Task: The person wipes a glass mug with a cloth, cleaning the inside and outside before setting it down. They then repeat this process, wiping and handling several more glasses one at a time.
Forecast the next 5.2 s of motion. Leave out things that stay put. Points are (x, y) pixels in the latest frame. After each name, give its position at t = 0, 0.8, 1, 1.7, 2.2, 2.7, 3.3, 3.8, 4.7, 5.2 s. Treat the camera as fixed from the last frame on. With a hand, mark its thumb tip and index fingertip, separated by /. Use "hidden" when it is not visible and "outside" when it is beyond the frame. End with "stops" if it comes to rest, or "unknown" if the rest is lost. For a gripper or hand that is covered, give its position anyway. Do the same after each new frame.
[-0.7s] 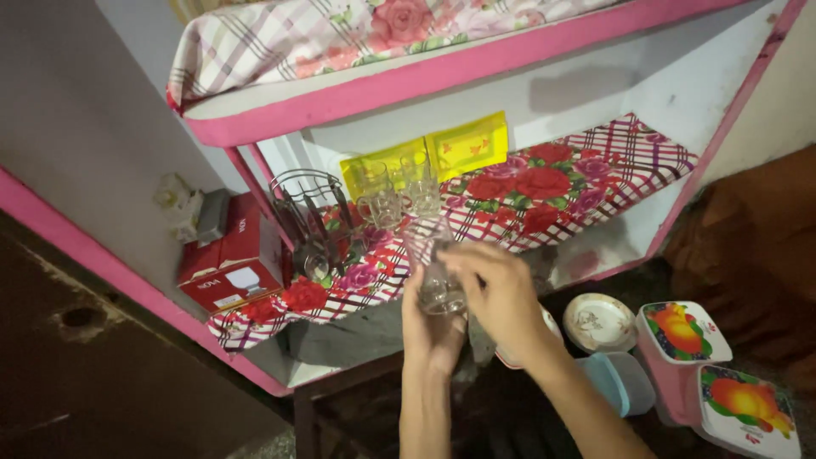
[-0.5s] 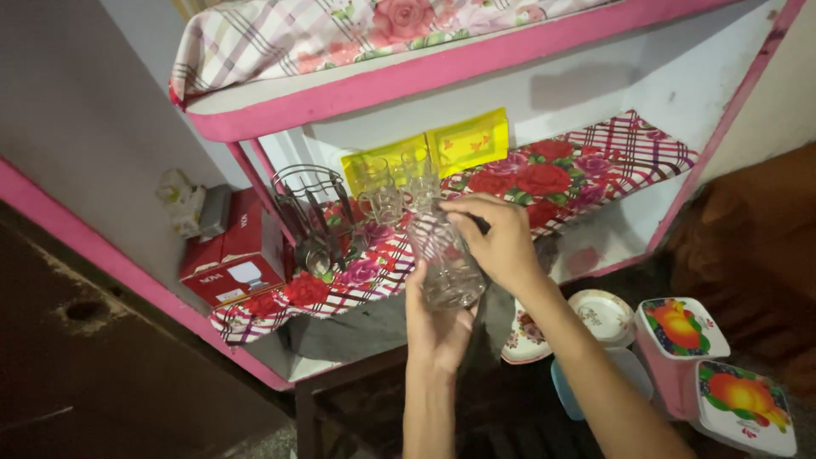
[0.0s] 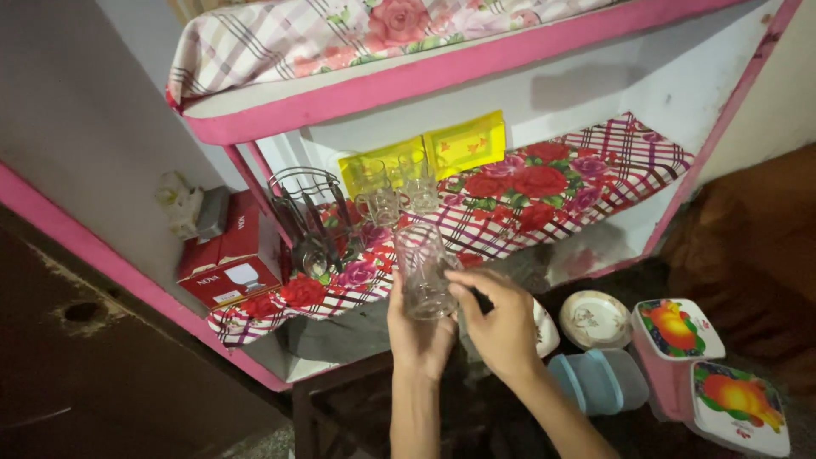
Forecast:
clear glass mug: (425, 272) (441, 279) (422, 279) (444, 295) (416, 288) (431, 302) (431, 264) (449, 231) (474, 229) (465, 240)
grey cloth: (472, 312) (490, 310) (475, 331) (499, 277) (471, 324) (465, 285) (461, 268) (476, 244) (479, 272) (481, 276)
left hand: (394, 275)/(425, 261) (407, 272)/(436, 253) (388, 273)/(416, 263) (428, 295)/(434, 270) (400, 283)/(409, 254) (413, 298)/(430, 275) (382, 240)/(413, 241) (412, 204)/(435, 214) (450, 182)/(456, 189) (454, 208)/(454, 197)
right hand: (456, 286)/(453, 269) (470, 258)/(466, 243) (474, 309)/(471, 300) (452, 245)/(433, 238) (458, 286)/(454, 283) (477, 291)/(451, 277) (464, 274)/(471, 268) (486, 292)/(480, 241) (461, 263)/(451, 241) (478, 261)/(474, 264)

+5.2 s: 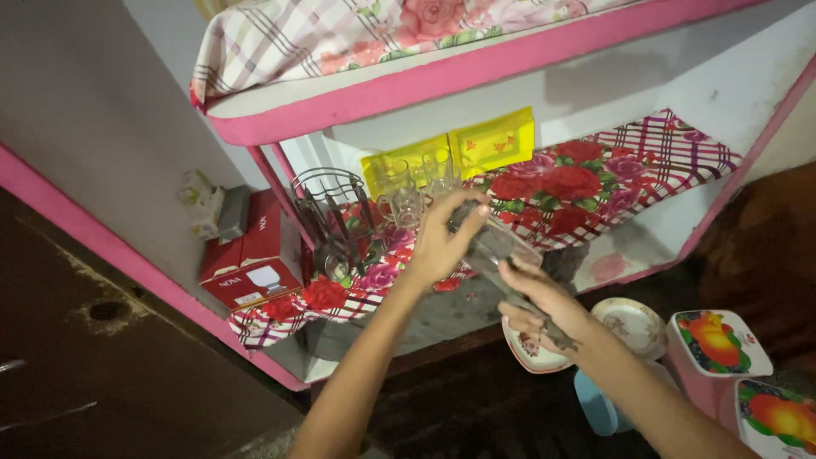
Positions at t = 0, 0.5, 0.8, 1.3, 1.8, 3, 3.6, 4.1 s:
clear glass mug: (495, 245) (494, 241) (495, 236) (486, 235) (446, 242) (444, 268) (445, 232) (442, 219)
grey cloth: (510, 283) (502, 283) (514, 278) (509, 284) (532, 271) (485, 306) (497, 278) (465, 242)
left hand: (484, 212)/(483, 199) (467, 196)/(468, 213) (471, 200)/(470, 198) (450, 187)/(462, 197) (401, 211)/(419, 210) (407, 260)/(439, 256) (422, 241)/(422, 235) (412, 227)/(413, 216)
right hand: (508, 267)/(504, 270) (486, 270)/(486, 259) (517, 253)/(500, 249) (489, 268)/(479, 265) (542, 255)/(528, 255) (458, 248)/(474, 234) (437, 236)/(456, 201) (443, 223)/(468, 190)

